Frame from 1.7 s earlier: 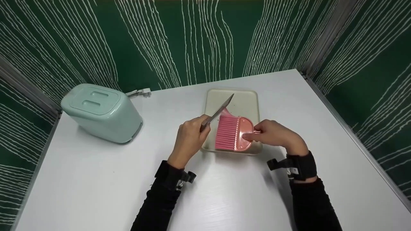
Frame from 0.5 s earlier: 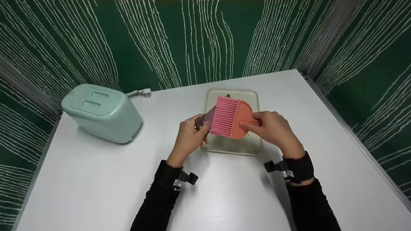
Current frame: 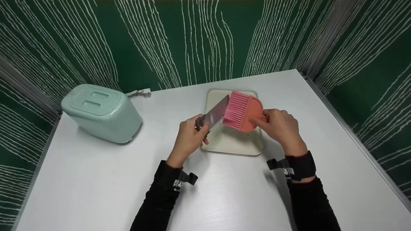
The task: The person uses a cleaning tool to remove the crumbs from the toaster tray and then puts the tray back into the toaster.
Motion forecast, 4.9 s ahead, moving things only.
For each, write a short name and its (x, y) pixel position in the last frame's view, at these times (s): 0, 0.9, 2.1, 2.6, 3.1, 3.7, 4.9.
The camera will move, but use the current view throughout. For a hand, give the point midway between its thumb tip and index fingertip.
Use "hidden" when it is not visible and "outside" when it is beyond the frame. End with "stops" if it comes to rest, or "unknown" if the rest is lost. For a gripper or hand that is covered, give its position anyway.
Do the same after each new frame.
pink hand brush: (246, 113) (255, 101) (253, 106) (256, 105) (242, 111) (243, 109) (266, 97)
right hand: (265, 122) (273, 113) (271, 117) (275, 116) (262, 119) (264, 118) (282, 110)

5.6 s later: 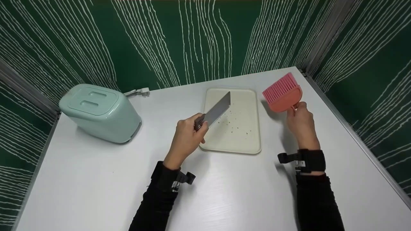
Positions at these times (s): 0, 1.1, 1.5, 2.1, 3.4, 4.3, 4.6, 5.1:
metal toaster crumb tray: (216, 111) (214, 110) (214, 111) (214, 110) (218, 107) (223, 106) (226, 102) (226, 101)
pink hand brush: (284, 96) (283, 110) stops
left hand: (216, 121) (215, 120) (214, 122) (214, 120) (221, 118) (231, 124) (230, 120) (222, 116)
right hand: (299, 106) (300, 117) (298, 119) (295, 110) (253, 106) (219, 121) (223, 117) (226, 113)

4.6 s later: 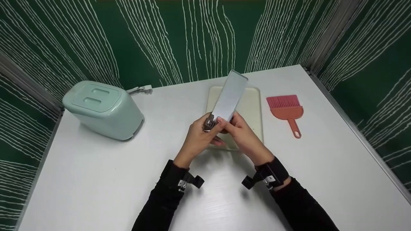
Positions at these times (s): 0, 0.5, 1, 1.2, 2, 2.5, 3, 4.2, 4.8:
metal toaster crumb tray: (229, 100) (229, 99) (207, 113) (195, 124) (178, 129) (162, 135) (154, 136) (145, 131) (144, 129)
left hand: (233, 119) (224, 115) (195, 114) (183, 116) (134, 103) (130, 100) stops
right hand: (226, 115) (229, 112) (218, 126) (214, 135) (196, 137) (183, 138) (175, 139) (164, 132) (162, 128)

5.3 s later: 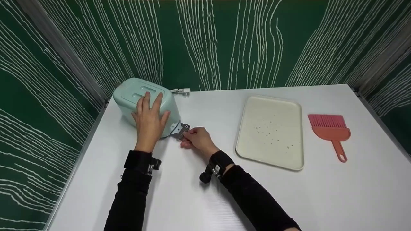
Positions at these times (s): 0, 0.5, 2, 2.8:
right hand: (193, 134) (188, 131) (185, 130) (183, 131)

